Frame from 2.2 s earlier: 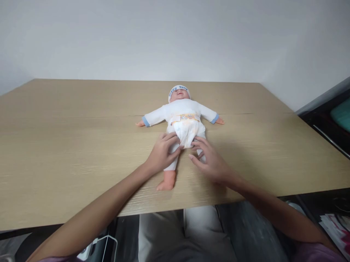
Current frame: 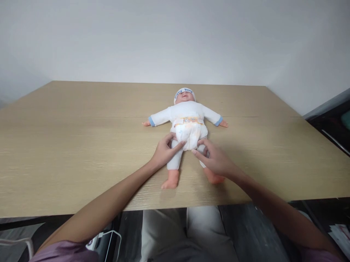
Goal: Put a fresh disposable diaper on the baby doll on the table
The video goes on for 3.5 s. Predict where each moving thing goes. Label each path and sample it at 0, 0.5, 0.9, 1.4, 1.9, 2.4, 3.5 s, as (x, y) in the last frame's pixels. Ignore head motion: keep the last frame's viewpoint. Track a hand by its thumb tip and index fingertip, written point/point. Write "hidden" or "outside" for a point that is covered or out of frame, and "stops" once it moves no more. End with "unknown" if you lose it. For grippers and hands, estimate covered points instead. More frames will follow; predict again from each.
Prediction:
baby doll in white outfit: (188, 122) (188, 122) (188, 122) (188, 122) (186, 124) (195, 138) outside
white disposable diaper: (189, 134) (190, 135) (190, 134) (190, 133) (187, 135) (203, 150) outside
left hand: (185, 142)/(179, 142) (185, 140)/(180, 143) (185, 139)/(180, 143) (168, 141)/(169, 138) (167, 119)/(162, 112) (169, 140)/(157, 137) outside
right hand: (194, 152)/(197, 150) (200, 146)/(204, 144) (197, 145)/(199, 145) (215, 141)/(214, 133) (204, 118)/(206, 111) (211, 124)/(208, 119) outside

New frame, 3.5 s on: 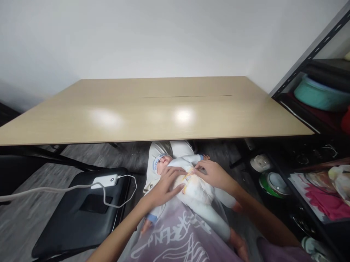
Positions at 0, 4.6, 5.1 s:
baby doll in white outfit: (189, 182) (176, 187) (178, 187)
white disposable diaper: (195, 189) (188, 148) (192, 149)
left hand: (182, 185)/(187, 174) (205, 206)/(205, 187) (206, 206)/(206, 187)
right hand: (193, 171)/(194, 172) (190, 157)/(190, 149) (188, 156)/(185, 148)

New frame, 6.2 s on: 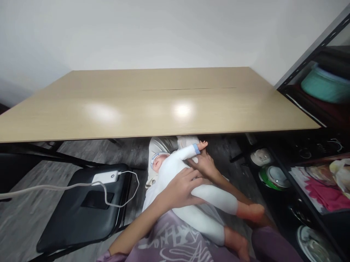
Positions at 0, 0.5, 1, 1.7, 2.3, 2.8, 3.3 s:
baby doll in white outfit: (182, 185) (182, 185) (182, 184) (185, 188) (183, 189) (192, 149) (186, 128)
left hand: (210, 203)/(210, 184) (210, 204)/(210, 184) (210, 204)/(211, 184) (203, 211)/(207, 191) (161, 193)/(154, 178) (163, 150)/(162, 133) (160, 126)/(154, 120)
right hand: (187, 159)/(192, 147) (183, 156)/(184, 146) unknown

